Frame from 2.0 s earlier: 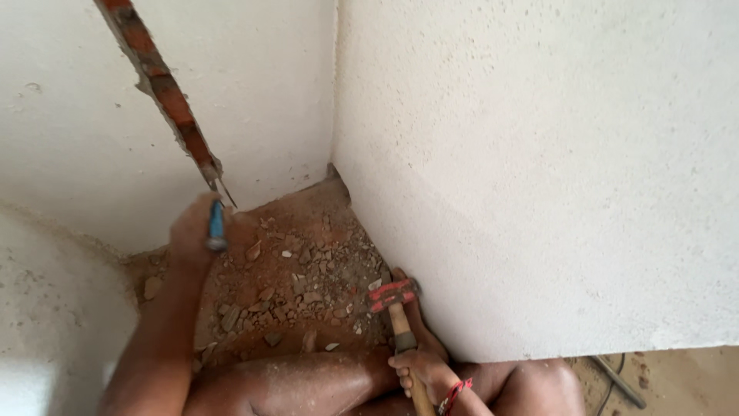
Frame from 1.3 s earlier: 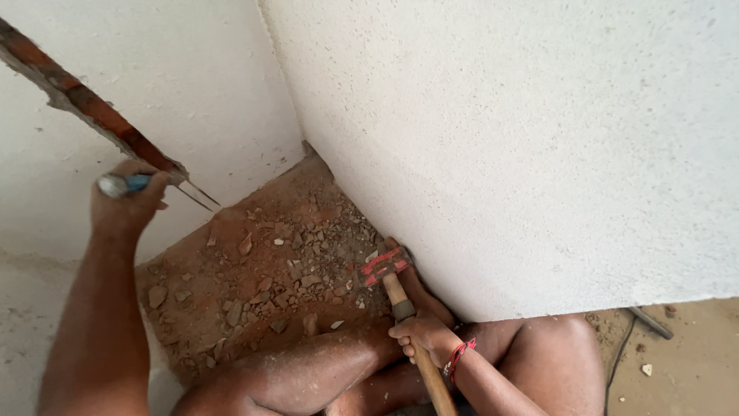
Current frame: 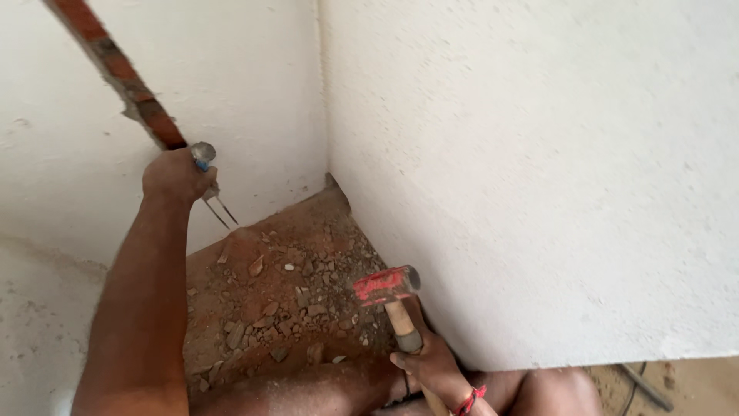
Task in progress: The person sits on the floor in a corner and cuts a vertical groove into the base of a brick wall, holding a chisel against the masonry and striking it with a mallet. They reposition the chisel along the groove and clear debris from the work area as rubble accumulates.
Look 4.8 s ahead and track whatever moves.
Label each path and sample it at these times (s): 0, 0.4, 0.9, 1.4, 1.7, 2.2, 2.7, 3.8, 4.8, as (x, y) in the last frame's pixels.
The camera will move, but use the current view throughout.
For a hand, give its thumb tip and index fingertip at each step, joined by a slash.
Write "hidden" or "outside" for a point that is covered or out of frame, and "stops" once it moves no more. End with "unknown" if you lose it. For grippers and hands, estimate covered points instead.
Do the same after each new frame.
blue steel chisel: (201, 163) (200, 162) (207, 163) (196, 162) (202, 153) (207, 157) (208, 153) (182, 178) (187, 189)
red-headed mallet with wooden handle: (402, 324) (392, 325) (399, 325) (399, 294) (394, 221) (252, 161) outside (397, 337) (398, 336)
right hand: (392, 356)/(396, 330) (381, 361)/(394, 298) (385, 361)/(398, 306) (379, 314)/(385, 294) (371, 257)/(377, 234) (258, 196)/(264, 179) (313, 103)/(316, 83) (393, 378)/(397, 333) (387, 375)/(393, 360)

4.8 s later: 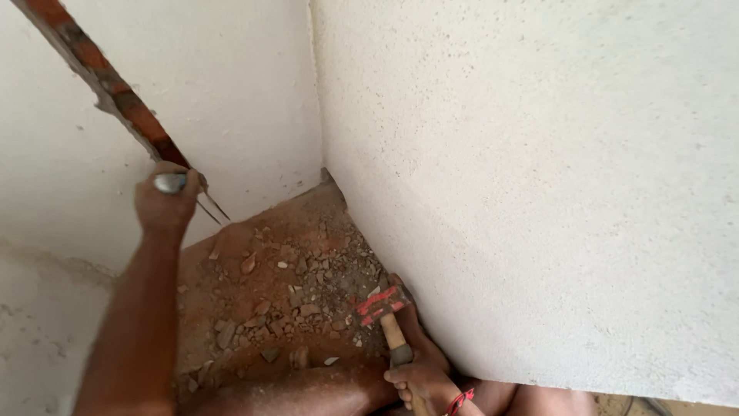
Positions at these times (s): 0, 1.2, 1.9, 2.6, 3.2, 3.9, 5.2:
blue steel chisel: (176, 183) (179, 163) (200, 154) (221, 154) (213, 152) (209, 150) (221, 161)
red-headed mallet with wooden handle: (395, 336) (393, 337) (389, 307) (279, 169) (256, 161) (257, 157) outside
left hand: (197, 167)/(190, 171) (198, 170)/(173, 157) (212, 160)/(194, 148) (225, 161)/(221, 156) (219, 163)/(209, 152) (216, 161)/(207, 150) (224, 170)/(214, 163)
right hand: (383, 376)/(389, 360) (380, 374)/(393, 370) (377, 341)/(385, 311) (281, 210)/(288, 195) (270, 185)/(278, 174) (266, 168)/(273, 160) (357, 85)/(364, 73)

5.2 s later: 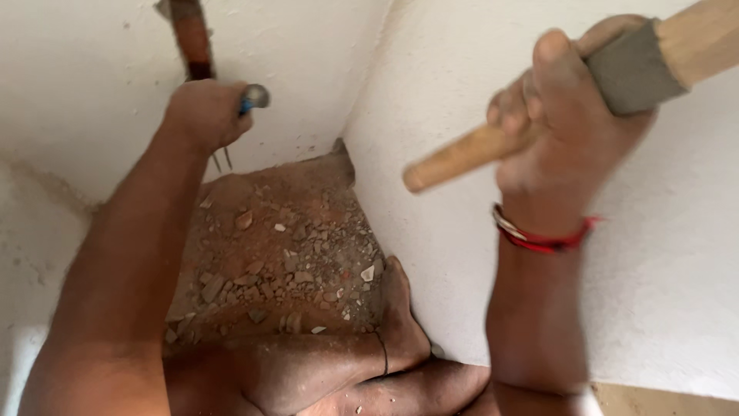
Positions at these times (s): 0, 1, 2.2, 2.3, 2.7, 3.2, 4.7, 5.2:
blue steel chisel: (244, 106) (249, 108) (219, 98) (215, 94) (228, 99) (234, 95) (236, 89) (243, 98)
red-headed mallet with wooden handle: (696, 44) (327, 142) (393, 274) (393, 275) (422, 245) (312, 129) (317, 129) (650, 29)
left hand: (246, 117)/(235, 107) (254, 116)/(243, 102) (230, 109)/(211, 102) (226, 109)/(205, 106) (239, 107)/(220, 100) (239, 108)/(228, 97) (245, 104)/(231, 92) (244, 108)/(228, 102)
right hand: (502, 75)/(504, 65) (316, 168)/(323, 164) (373, 303)/(375, 281) (373, 302)/(375, 282) (400, 270)/(409, 261) (318, 150)/(331, 136) (312, 168)/(320, 159) (487, 49)/(483, 54)

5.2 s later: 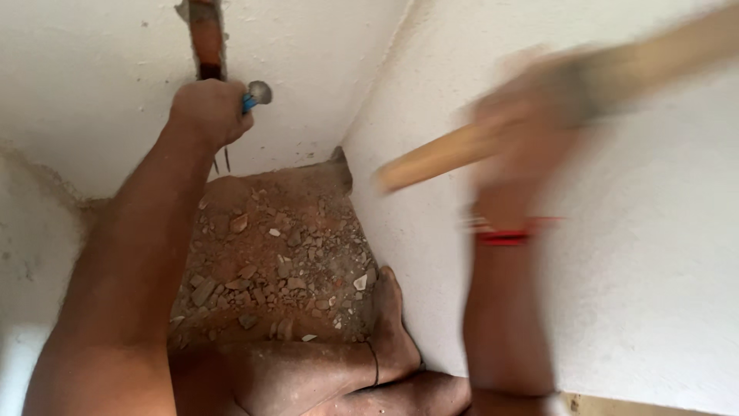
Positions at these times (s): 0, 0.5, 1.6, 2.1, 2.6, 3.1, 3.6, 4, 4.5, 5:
blue steel chisel: (247, 103) (241, 99) (236, 105) (219, 113) (215, 123) (110, 188) (202, 140) (216, 140) (184, 127) (185, 139)
red-headed mallet with wooden handle: (641, 69) (496, 152) (336, 127) (389, 316) (380, 344) stops
left hand: (247, 113)/(232, 106) (247, 111)/(231, 101) (241, 116)/(225, 102) (238, 121)/(222, 115) (232, 121)/(220, 113) (124, 140)/(114, 148) (213, 114)/(177, 122) (241, 139)/(211, 138) (194, 124)/(176, 128) (198, 143)/(193, 139)
right hand: (494, 76)/(490, 79) (486, 182)/(458, 172) (320, 145)/(328, 127) (372, 348)/(381, 340) (366, 380)/(375, 379) (356, 374)/(370, 384) (362, 377)/(376, 383) (363, 386)/(372, 378) (356, 380)/(371, 390) (360, 381)/(373, 385)

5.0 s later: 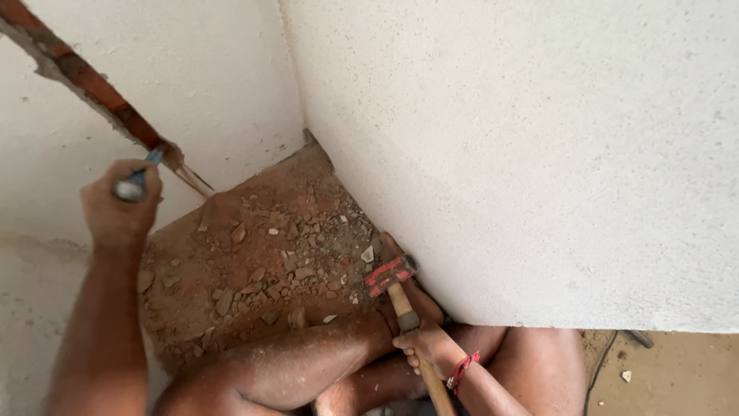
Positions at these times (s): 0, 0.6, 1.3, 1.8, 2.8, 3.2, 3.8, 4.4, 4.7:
blue steel chisel: (141, 173) (163, 184) (167, 177) (161, 174) (130, 161) (117, 154) (142, 144) (137, 143) (132, 140)
red-headed mallet with wooden handle: (402, 304) (399, 305) (399, 305) (398, 304) (400, 303) (402, 301) (406, 295) (321, 218) (182, 100)
left hand: (154, 173)/(149, 171) (178, 184)/(172, 184) (182, 172)/(176, 177) (177, 167)/(169, 171) (114, 139)/(116, 150) (112, 139)/(114, 139) (158, 135)/(153, 138) (149, 126)/(156, 133) (143, 124)/(151, 134)
right hand: (395, 340)/(409, 341) (391, 342)/(406, 344) (389, 340)/(405, 343) (392, 340)/(403, 338) (392, 339)/(405, 341) (393, 338)/(408, 338) (394, 314)/(403, 309) (316, 251)/(329, 228) (147, 171)/(194, 143)

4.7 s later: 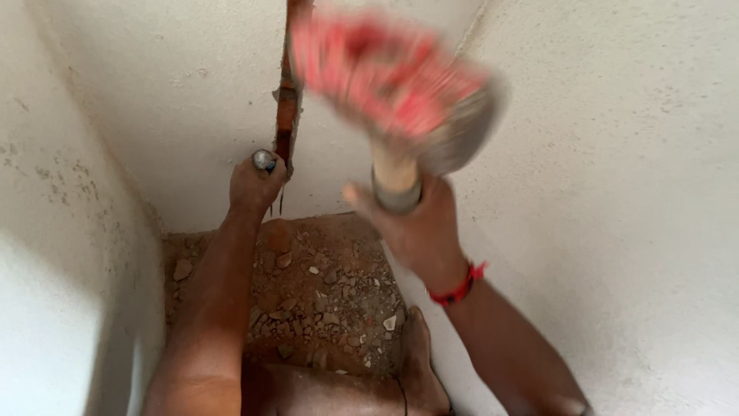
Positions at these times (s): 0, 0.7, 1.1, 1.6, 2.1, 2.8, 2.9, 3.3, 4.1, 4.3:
blue steel chisel: (268, 164) (264, 168) (267, 169) (269, 170) (270, 170) (281, 190) (279, 187) (273, 182) (299, 220) (285, 249)
red-headed mallet with wooden handle: (395, 168) (382, 125) (304, 185) (348, 129) (411, 122) (422, 145) (419, 137) (354, 214) (392, 296) (395, 330)
left hand: (286, 157)/(281, 165) (285, 158)/(280, 164) (289, 152)/(278, 146) (289, 159)/(280, 170) (290, 162)/(285, 173) (299, 182)/(293, 188) (297, 179)/(290, 187) (297, 182)/(286, 186) (305, 217)/(299, 212) (304, 240)/(297, 232)
right hand: (353, 201)/(375, 194) (349, 166)/(371, 158) (313, 205)/(328, 193) (320, 152)/(319, 138) (366, 152)/(380, 153) (369, 182)/(384, 184) (365, 171)/(381, 171) (350, 241)/(362, 227) (372, 319)/(382, 305) (374, 356)/(390, 351)

